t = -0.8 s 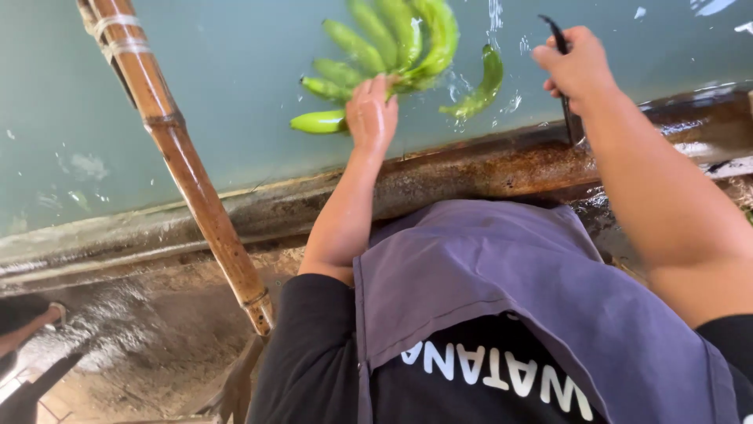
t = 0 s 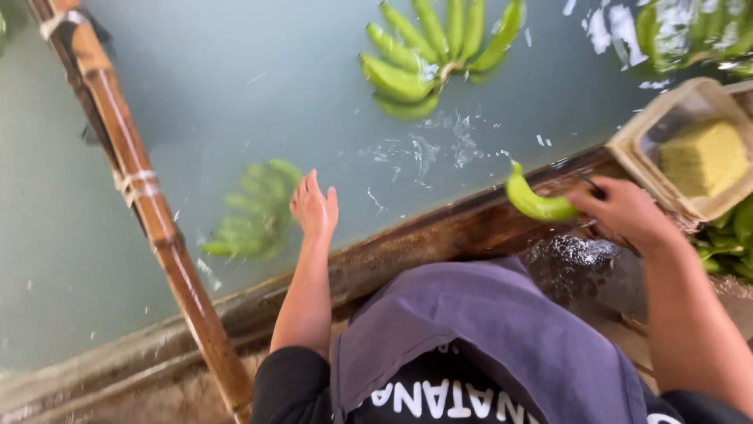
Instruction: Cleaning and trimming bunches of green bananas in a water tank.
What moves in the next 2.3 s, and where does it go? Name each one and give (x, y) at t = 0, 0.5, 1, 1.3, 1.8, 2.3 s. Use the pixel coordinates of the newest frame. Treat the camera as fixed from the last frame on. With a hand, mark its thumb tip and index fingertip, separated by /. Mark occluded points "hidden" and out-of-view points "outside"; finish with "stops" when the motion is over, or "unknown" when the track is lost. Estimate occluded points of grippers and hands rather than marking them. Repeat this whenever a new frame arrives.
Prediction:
single green banana: (533, 204) (741, 252) (688, 220) hidden hidden hidden
curved black knife: (595, 191) outside (722, 220) (724, 190) (716, 213) hidden
left hand: (330, 191)/(310, 171) (344, 212)/(332, 195) (327, 210)/(318, 199) (319, 217)/(311, 209) (320, 224)/(313, 216) (364, 172)/(339, 146)
right hand: (569, 201)/(570, 203) outside (709, 225)/(719, 230) (709, 203)/(719, 211) (691, 221)/(703, 226) (568, 250)/(559, 239)

